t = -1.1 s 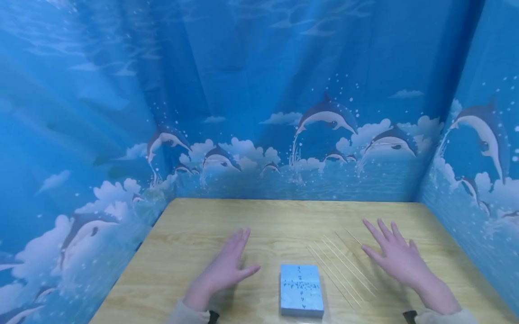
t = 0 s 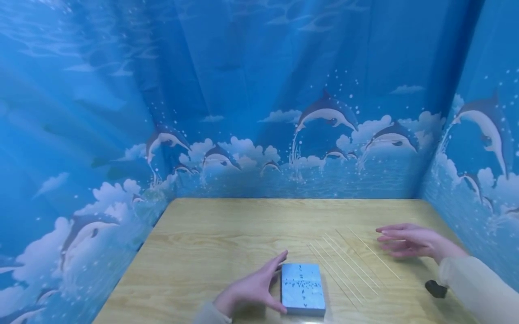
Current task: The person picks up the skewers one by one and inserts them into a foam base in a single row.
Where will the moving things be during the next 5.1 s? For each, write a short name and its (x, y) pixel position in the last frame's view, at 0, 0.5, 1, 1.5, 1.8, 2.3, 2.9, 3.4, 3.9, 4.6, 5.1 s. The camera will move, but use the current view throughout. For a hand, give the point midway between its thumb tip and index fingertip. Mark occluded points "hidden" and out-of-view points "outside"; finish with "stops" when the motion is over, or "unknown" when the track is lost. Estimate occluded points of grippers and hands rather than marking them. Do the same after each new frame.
thin bamboo skewer: (375, 254) (375, 254) (375, 254) (375, 254) (374, 252) (369, 247) (374, 244) (368, 226) (349, 206) (311, 224) (288, 242)
right hand: (381, 233) (375, 240) (369, 245) (367, 248) (368, 250) (369, 249) (370, 236) (366, 220) (348, 212) (310, 226) (286, 242)

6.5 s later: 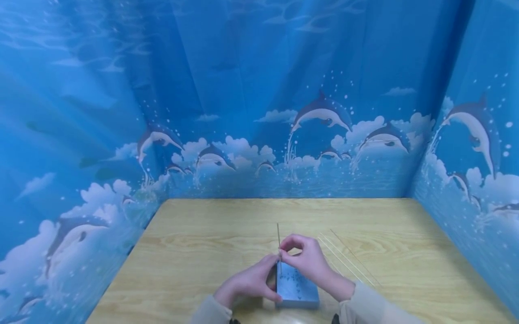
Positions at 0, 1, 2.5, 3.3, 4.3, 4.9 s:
right hand: (279, 252) (279, 252) (330, 221) (354, 221) (354, 247) (351, 250)

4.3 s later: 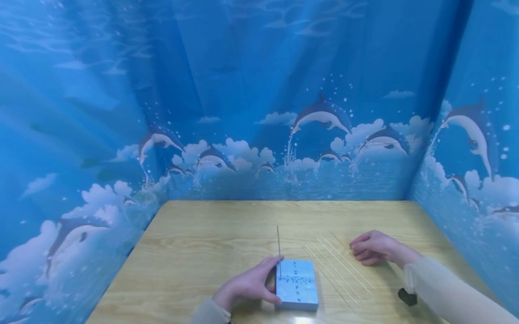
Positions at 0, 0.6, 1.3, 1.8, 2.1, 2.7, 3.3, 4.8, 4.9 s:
thin bamboo skewer: (352, 258) (352, 258) (352, 258) (354, 257) (355, 256) (359, 251) (350, 243) (309, 227) (305, 229)
right hand: (353, 249) (351, 252) (351, 252) (352, 253) (352, 254) (352, 246) (342, 234) (307, 229) (303, 231)

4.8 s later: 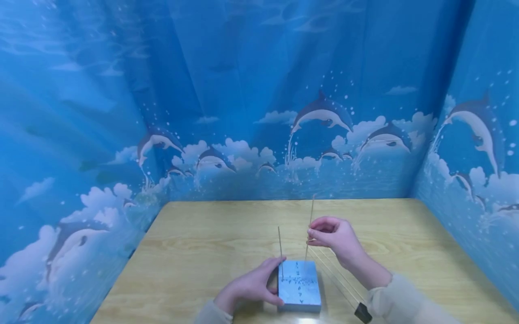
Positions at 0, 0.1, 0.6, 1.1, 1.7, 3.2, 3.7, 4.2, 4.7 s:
thin bamboo skewer: (310, 228) (306, 230) (293, 243) (288, 248) stops
right hand: (308, 230) (305, 232) (292, 241) (286, 246) (284, 248) (284, 251) stops

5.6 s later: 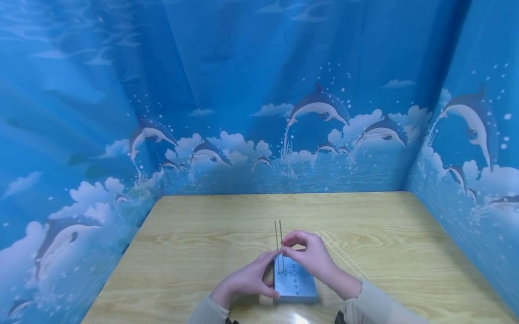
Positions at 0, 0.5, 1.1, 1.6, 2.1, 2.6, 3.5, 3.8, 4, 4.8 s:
right hand: (281, 247) (293, 238) (323, 226) (338, 229) (339, 235) (341, 242) (337, 247) stops

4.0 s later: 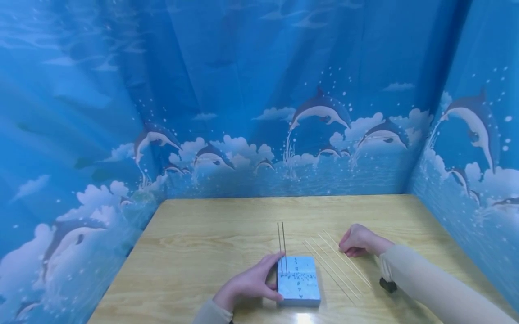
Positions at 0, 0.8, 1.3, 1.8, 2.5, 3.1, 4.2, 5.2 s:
thin bamboo skewer: (347, 255) (346, 253) (348, 249) (349, 238) (340, 229) (328, 215) (300, 233) (291, 245)
right hand: (342, 251) (344, 250) (345, 243) (348, 234) (338, 224) (327, 220) (300, 234) (291, 244)

